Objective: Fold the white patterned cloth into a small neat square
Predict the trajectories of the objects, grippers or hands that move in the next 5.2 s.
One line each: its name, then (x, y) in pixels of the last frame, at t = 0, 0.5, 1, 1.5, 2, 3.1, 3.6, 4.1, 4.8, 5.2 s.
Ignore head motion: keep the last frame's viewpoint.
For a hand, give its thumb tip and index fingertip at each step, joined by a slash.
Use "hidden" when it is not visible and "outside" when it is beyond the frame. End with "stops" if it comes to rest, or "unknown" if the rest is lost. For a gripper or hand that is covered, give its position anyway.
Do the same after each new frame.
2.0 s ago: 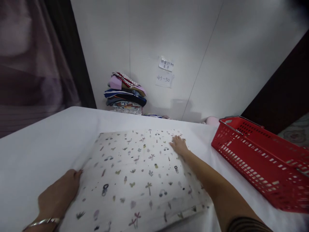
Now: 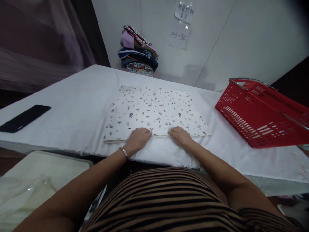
left hand: (151, 137)/(151, 135) (153, 134)/(152, 135) (156, 136)/(154, 134) (153, 133)/(156, 134) (160, 136)/(159, 135) (160, 133)/(161, 133) (159, 135)/(161, 135) (159, 138)/(160, 137) (159, 136)/(160, 134) (158, 131)/(159, 132)

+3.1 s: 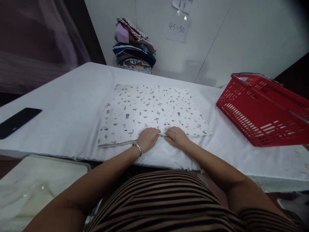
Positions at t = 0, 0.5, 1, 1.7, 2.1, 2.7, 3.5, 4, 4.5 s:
left hand: (159, 135)/(160, 134) (157, 136)/(160, 136) (158, 139)/(158, 138) (158, 137)/(158, 135) (156, 133)/(158, 133) (162, 137)/(161, 138) (161, 139)/(162, 137) (149, 138)/(155, 134) (148, 138)/(151, 138)

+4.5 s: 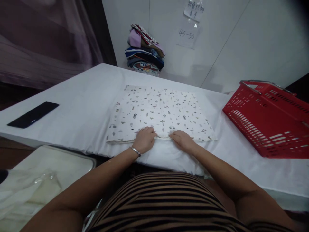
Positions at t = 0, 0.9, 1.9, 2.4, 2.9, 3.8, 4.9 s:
left hand: (153, 138)/(156, 138) (165, 135)/(164, 137) (169, 139)/(170, 139) (169, 140)/(170, 140) (160, 142)/(161, 139) (155, 139)/(157, 140) (157, 139)/(158, 140)

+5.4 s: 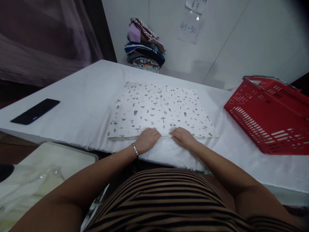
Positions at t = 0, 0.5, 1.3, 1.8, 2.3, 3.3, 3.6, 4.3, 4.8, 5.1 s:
left hand: (158, 137)/(160, 137) (158, 136)/(158, 137) (159, 137)/(158, 138) (159, 138)/(159, 138) (159, 139)/(160, 138) (130, 134)/(133, 131) (116, 138)/(122, 132) (140, 137)/(140, 139) (144, 135)/(145, 136) (145, 136)/(146, 137)
right hand: (173, 137)/(170, 135) (173, 136)/(170, 135) (173, 137)/(170, 135) (168, 138)/(167, 136) (166, 139)/(164, 137) (160, 139)/(160, 137) stops

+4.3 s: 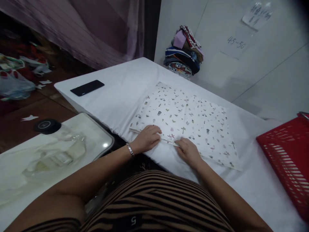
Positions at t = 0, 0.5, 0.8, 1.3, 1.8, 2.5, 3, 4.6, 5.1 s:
white patterned cloth: (185, 120) (185, 119) (184, 119) (184, 119) (184, 119) (185, 121) (186, 121) (178, 119) (173, 126)
left hand: (159, 138)/(159, 139) (163, 137)/(164, 138) (164, 139)/(164, 140) (163, 141)/(163, 140) (162, 140)/(164, 140) (162, 140)/(166, 138) (161, 143)/(163, 139) (153, 86)/(150, 86) unknown
right hand: (177, 147)/(174, 143) (176, 147)/(174, 143) (176, 146)/(174, 143) (176, 146)/(174, 143) (177, 147)/(174, 143) (176, 147)/(173, 143) (171, 145)/(168, 141) (218, 115)/(217, 113) (217, 106)/(220, 109)

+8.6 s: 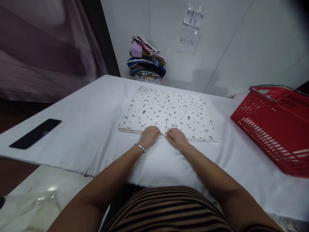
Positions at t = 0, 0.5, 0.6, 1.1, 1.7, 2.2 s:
left hand: (160, 133)/(160, 135) (161, 137)/(161, 138) (162, 137)/(161, 138) (161, 135)/(162, 135) (157, 135)/(160, 134) (132, 129)/(135, 129)
right hand: (166, 136)/(165, 136) (167, 134)/(166, 136) (167, 135)/(166, 136) (166, 136)/(165, 136) (162, 136)/(162, 136) (160, 136)/(158, 134)

